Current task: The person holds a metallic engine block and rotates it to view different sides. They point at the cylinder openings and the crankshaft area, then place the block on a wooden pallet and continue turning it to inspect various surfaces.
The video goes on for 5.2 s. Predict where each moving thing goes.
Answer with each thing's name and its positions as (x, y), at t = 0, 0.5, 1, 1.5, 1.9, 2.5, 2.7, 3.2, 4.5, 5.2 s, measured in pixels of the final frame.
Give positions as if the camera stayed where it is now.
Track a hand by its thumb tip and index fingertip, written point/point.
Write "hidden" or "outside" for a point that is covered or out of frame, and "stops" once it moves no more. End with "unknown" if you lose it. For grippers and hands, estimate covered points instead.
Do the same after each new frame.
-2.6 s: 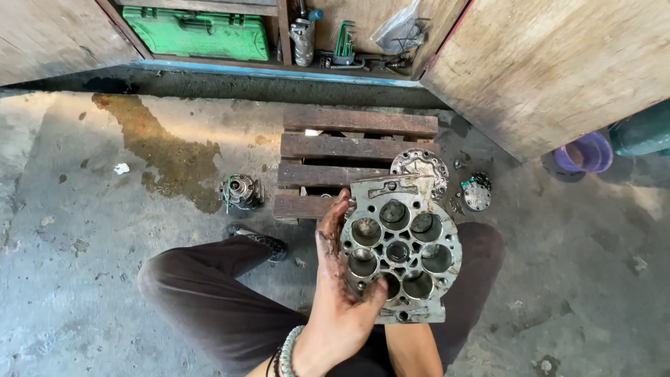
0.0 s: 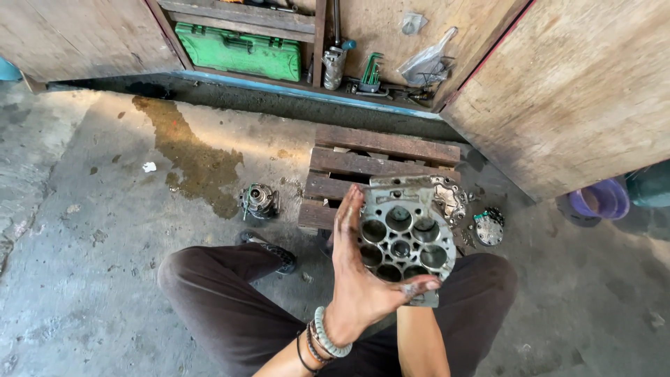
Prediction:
metal engine block with seven cylinder bores: (401, 242) (401, 231) (393, 236) (379, 231) (377, 230) (360, 229) (354, 226) (367, 239) (377, 207) (382, 195)
left hand: (432, 280)/(358, 193) (411, 268)/(355, 174) (378, 268)/(338, 184) (354, 255)/(333, 188) (345, 252)/(338, 189) (315, 225)/(330, 213) (308, 225)/(334, 227) (324, 225)/(352, 229) (385, 224)/(353, 164) (363, 189)/(358, 168)

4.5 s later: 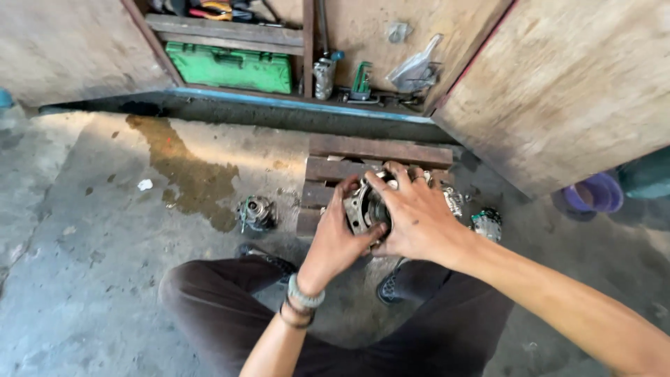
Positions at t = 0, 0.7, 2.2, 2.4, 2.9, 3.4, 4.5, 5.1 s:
metal engine block with seven cylinder bores: (372, 206) (377, 195) (379, 193) (378, 193) (376, 193) (373, 191) (372, 194) (375, 198)
left hand: (380, 222)/(346, 165) (357, 190)/(352, 169) (356, 206)/(337, 185) (361, 201)/(341, 186) (356, 197)/(348, 183) (354, 192)/(346, 181) (348, 196)/(345, 189) (394, 243)/(337, 174)
right hand: (379, 251)/(369, 167) (382, 196)/(390, 150) (408, 182)/(408, 169) (403, 185)/(405, 165) (401, 186)/(405, 168) (400, 183)/(399, 170) (396, 187)/(403, 168) (397, 213)/(367, 171)

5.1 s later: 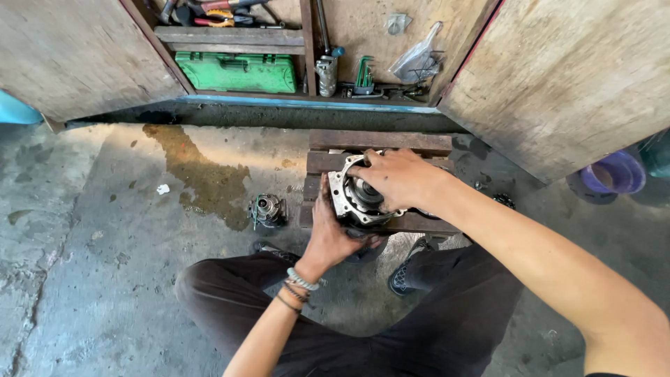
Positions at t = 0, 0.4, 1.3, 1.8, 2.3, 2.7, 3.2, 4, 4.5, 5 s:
metal engine block with seven cylinder bores: (364, 194) (362, 193) (367, 192) (363, 192) (365, 192) (367, 189) (366, 187) (367, 197) (366, 199) (372, 181)
left hand: (383, 237)/(325, 173) (395, 222)/(333, 182) (398, 222)/(336, 181) (397, 220)/(329, 181) (400, 218)/(328, 182) (400, 216)/(331, 183) (398, 212)/(334, 184) (393, 235)/(332, 194) (385, 241)/(334, 202) (384, 221)/(351, 194)
right hand: (387, 208)/(356, 168) (375, 214)/(368, 175) (377, 216)/(377, 181) (368, 223)/(382, 187) (370, 216)/(379, 185) (375, 215)/(379, 186) (371, 206)/(376, 177) (394, 237)/(346, 159) (387, 233)/(352, 165) (385, 201)/(385, 128)

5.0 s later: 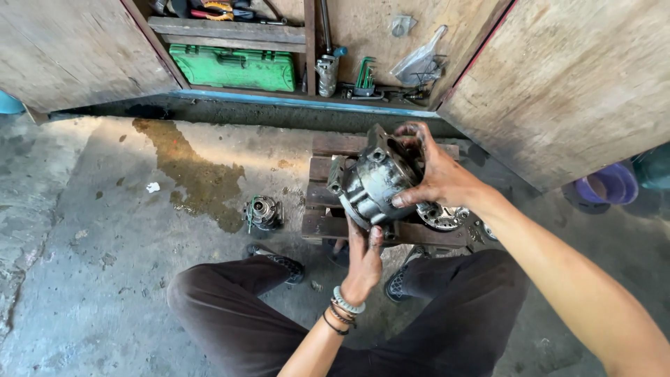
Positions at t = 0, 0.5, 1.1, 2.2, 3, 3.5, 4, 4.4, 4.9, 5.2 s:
metal engine block with seven cylinder bores: (377, 183) (403, 197) (400, 202) (424, 235) (416, 236) (404, 236) (383, 238) (374, 231) (374, 226) (360, 211)
left hand: (388, 225)/(353, 196) (411, 237)/(359, 190) (426, 250)/(362, 190) (400, 244)/(376, 178) (390, 247)/(370, 200) (376, 247)/(356, 205) (353, 249)/(342, 209) (351, 238)/(331, 206) (349, 233)/(327, 203) (337, 230)/(318, 199)
right hand: (390, 205)/(392, 130) (425, 188)/(424, 157) (453, 181)/(416, 161) (477, 270)/(448, 252) (457, 237)/(433, 230) (433, 202)/(413, 201) (424, 203)/(412, 198) (426, 221)/(409, 197) (411, 247)/(427, 183) (378, 277)/(404, 221)

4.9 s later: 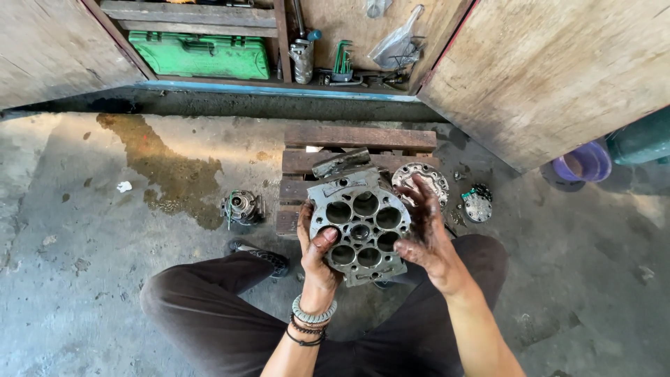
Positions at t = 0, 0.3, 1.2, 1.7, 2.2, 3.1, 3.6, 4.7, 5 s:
metal engine block with seven cylinder bores: (358, 222) (344, 205) (349, 211) (349, 206) (348, 206) (347, 208) (349, 209) (361, 210) (364, 210)
left hand: (333, 231)/(308, 199) (320, 227)/(299, 196) (318, 227)/(306, 195) (320, 223)/(304, 196) (320, 225)/(301, 197) (324, 229)/(319, 214) (320, 230)/(318, 212) (338, 214)/(304, 199) (341, 215)/(307, 195)
right hand: (396, 245)/(410, 176) (364, 275)/(388, 217) (395, 262)/(384, 227) (366, 278)/(372, 233) (366, 274)/(367, 235) (349, 288)/(349, 239) (351, 287)/(348, 244) (392, 221)/(385, 178) (392, 223)/(396, 187)

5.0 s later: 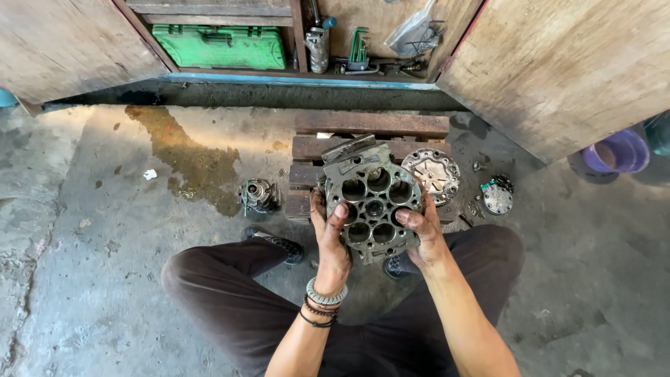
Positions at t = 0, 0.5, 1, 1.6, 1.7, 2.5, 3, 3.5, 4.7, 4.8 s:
metal engine block with seven cylinder bores: (371, 201) (375, 200) (377, 198) (376, 207) (377, 205) (373, 193) (378, 193) (382, 194) (390, 206) (392, 208)
left hand: (345, 205)/(315, 186) (351, 205)/(317, 182) (357, 203)/(318, 172) (350, 208)/(312, 175) (356, 205)/(317, 171) (370, 232)/(331, 171) (372, 224)/(340, 166) (373, 221)/(342, 169) (357, 205)/(341, 152) (359, 208)/(343, 152)
right hand: (397, 215)/(405, 179) (394, 211)/(397, 166) (396, 208)/(400, 170) (413, 232)/(411, 186) (412, 230)/(408, 182) (404, 216)/(403, 178) (412, 215)/(417, 185) (406, 221)/(401, 174) (431, 225)/(427, 220) (438, 228)/(435, 223)

